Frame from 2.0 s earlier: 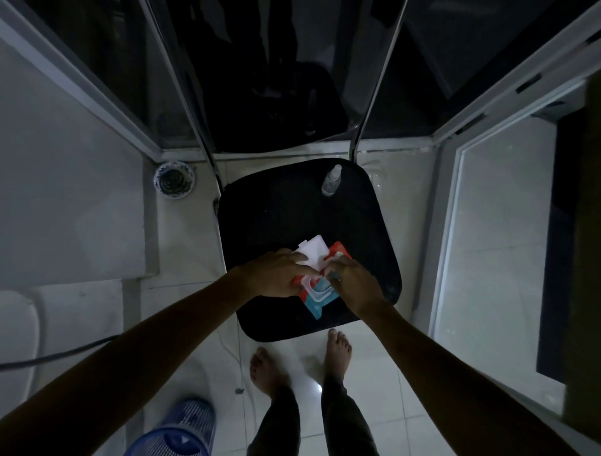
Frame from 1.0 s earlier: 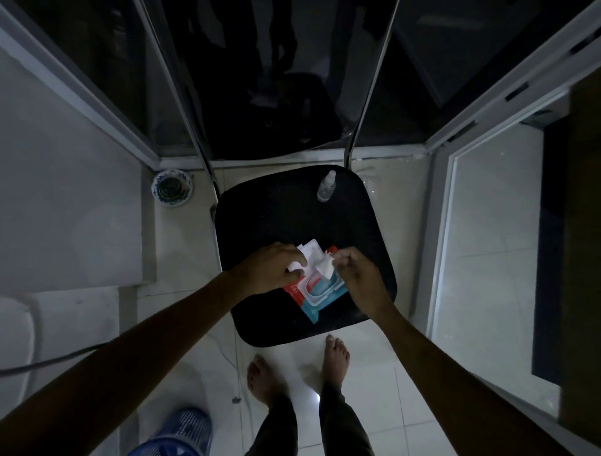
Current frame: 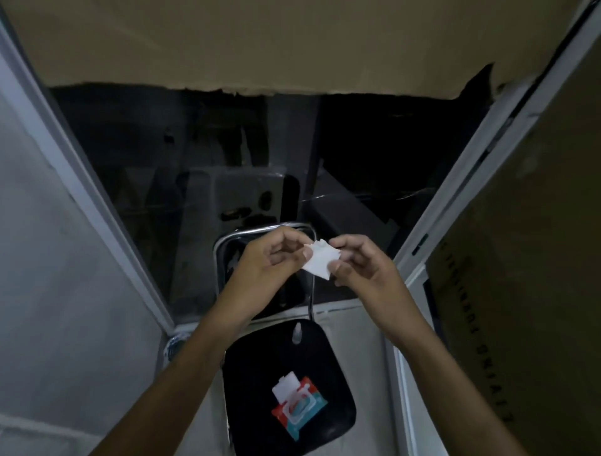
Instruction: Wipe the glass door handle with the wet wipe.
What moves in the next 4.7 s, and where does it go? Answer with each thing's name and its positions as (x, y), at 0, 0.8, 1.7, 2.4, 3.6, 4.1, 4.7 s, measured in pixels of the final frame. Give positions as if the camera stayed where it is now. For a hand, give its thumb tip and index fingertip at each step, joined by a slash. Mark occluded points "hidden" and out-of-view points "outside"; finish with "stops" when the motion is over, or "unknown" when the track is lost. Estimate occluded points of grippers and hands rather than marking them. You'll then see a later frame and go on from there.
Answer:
white wet wipe: (321, 259) outside outside outside hidden hidden hidden
left hand: (312, 248)/(314, 244) outside outside outside unknown
right hand: (330, 261)/(327, 244) outside outside outside unknown

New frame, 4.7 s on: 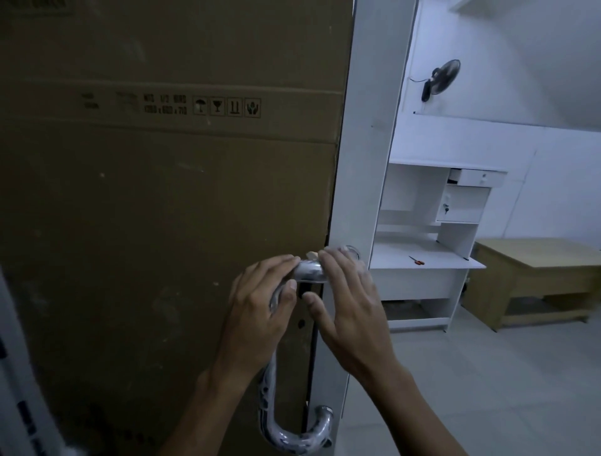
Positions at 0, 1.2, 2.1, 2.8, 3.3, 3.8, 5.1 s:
white wet wipe: (329, 252) (336, 251) (364, 256) (363, 253) (326, 257) (347, 253) (326, 263)
left hand: (291, 278)/(298, 255) (277, 270)/(299, 256) (280, 273)/(299, 254) (282, 273)/(300, 256) (281, 270)/(301, 258) (279, 268)/(302, 257) (285, 270)/(300, 247)
right hand: (307, 288)/(320, 251) (319, 284)/(328, 247) (368, 270)/(353, 252) (336, 279)/(360, 253) (305, 295)/(318, 255) (324, 272)/(321, 255) (297, 319)/(320, 273)

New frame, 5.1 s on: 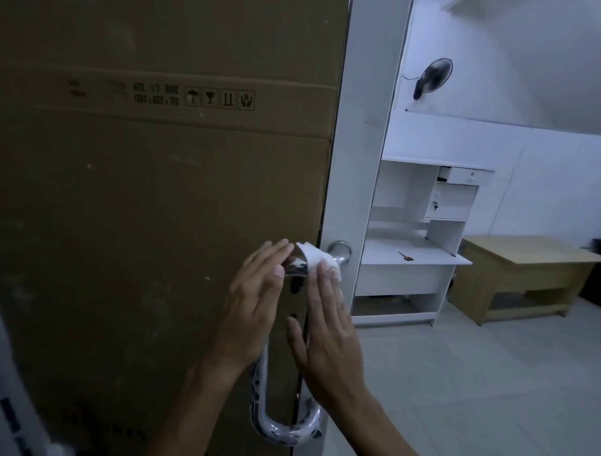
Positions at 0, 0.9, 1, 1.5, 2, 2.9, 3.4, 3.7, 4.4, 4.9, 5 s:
white wet wipe: (319, 258) (332, 251) (334, 250) (341, 247) (353, 252) (349, 260) (342, 262) (344, 264) (346, 261) (361, 263) (359, 268)
left hand: (278, 264)/(293, 241) (276, 263)/(296, 247) (276, 263)/(297, 247) (277, 261)/(299, 248) (277, 259)/(298, 248) (333, 268)/(329, 248) (334, 270)/(338, 251) (331, 281)/(338, 247) (339, 277)/(341, 253) (344, 276)/(348, 260) (340, 277)/(346, 259)
right hand: (290, 313)/(313, 267) (311, 258)/(317, 255) (320, 258)/(321, 254) (324, 275)/(343, 244) (307, 294)/(343, 259) (395, 285)/(378, 270) (389, 282)/(378, 268) (379, 276)/(371, 260) (383, 271)/(376, 250) (377, 271)/(371, 247) (377, 270)/(370, 246)

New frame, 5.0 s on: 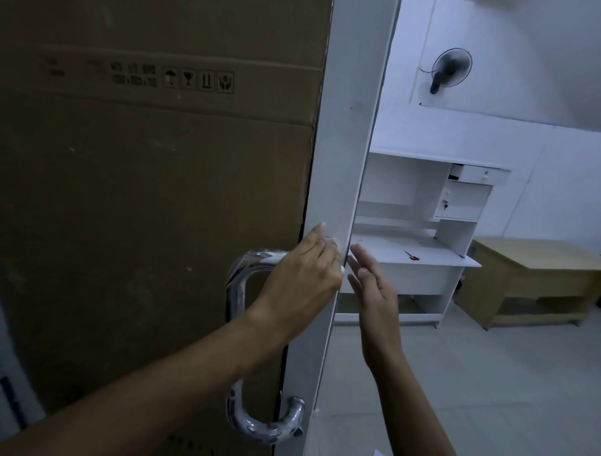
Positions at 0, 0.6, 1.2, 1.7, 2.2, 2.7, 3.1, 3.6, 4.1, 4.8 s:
white wet wipe: (341, 266) (310, 246) (304, 259) (261, 261) (333, 251) (276, 262) (322, 266) (344, 252) (318, 241) (309, 258)
left hand: (320, 275)/(328, 256) (291, 239)/(276, 258) (292, 263)/(299, 249) (252, 266)/(253, 237) (313, 268)/(326, 244) (254, 270)/(263, 249) (296, 262)/(317, 254) (330, 264)/(325, 246) (300, 232)/(289, 260) (296, 267)/(299, 250)
right hand: (361, 270)/(355, 244) (352, 268)/(351, 243) (331, 271)/(347, 243) (332, 270)/(349, 243) (357, 263)/(348, 242) (359, 262)/(349, 243) (362, 262)/(349, 242) (370, 259)/(350, 242) (363, 258)/(349, 241) (359, 274)/(352, 247)

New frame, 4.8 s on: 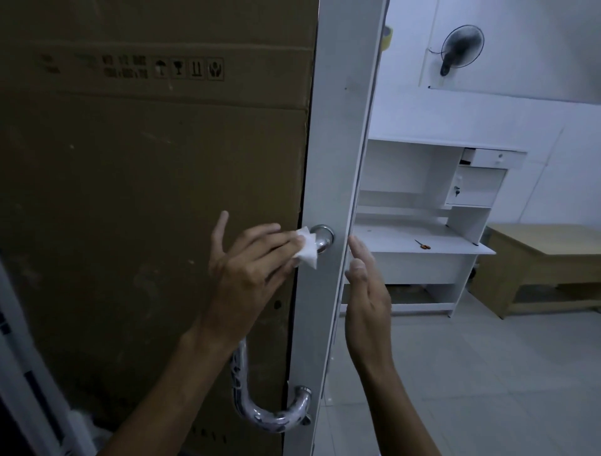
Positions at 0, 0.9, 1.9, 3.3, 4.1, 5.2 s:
white wet wipe: (306, 246) (316, 264) (308, 263) (318, 235) (304, 251) (228, 250)
left hand: (293, 256)/(296, 239) (304, 271)/(321, 242) (242, 250)/(262, 232) (214, 227)/(258, 230) (209, 245)/(246, 237) (173, 261)/(210, 253)
right hand: (358, 261)/(351, 234) (335, 277)/(327, 242) (328, 256)/(316, 238) (298, 245)/(327, 222) (305, 242)/(282, 230) (264, 268)/(231, 244)

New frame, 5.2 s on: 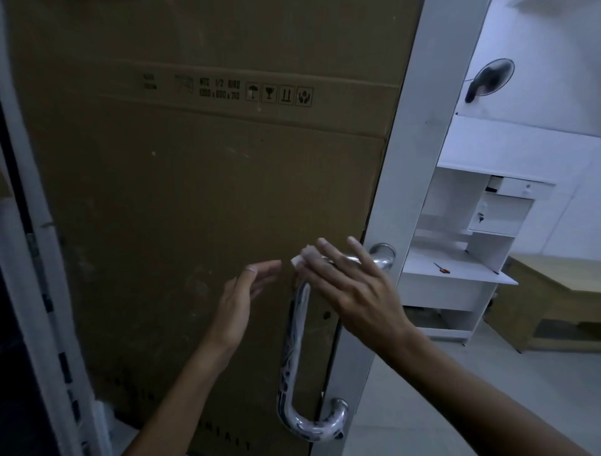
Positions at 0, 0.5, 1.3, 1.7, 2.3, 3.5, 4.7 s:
white wet wipe: (301, 260) (341, 274) (353, 266) (375, 282) (329, 255) (331, 252) (302, 258)
left hand: (252, 266)/(282, 261) (258, 267)/(289, 263) (268, 266)/(298, 261) (270, 266)/(299, 260) (269, 264)/(300, 261) (270, 274)/(298, 275) (263, 272)/(289, 266)
right hand: (335, 279)/(304, 255) (344, 262)/(341, 249) (360, 262)/(353, 252) (387, 278)/(399, 267) (319, 282)/(322, 260) (325, 271)/(330, 255) (317, 283)/(304, 258)

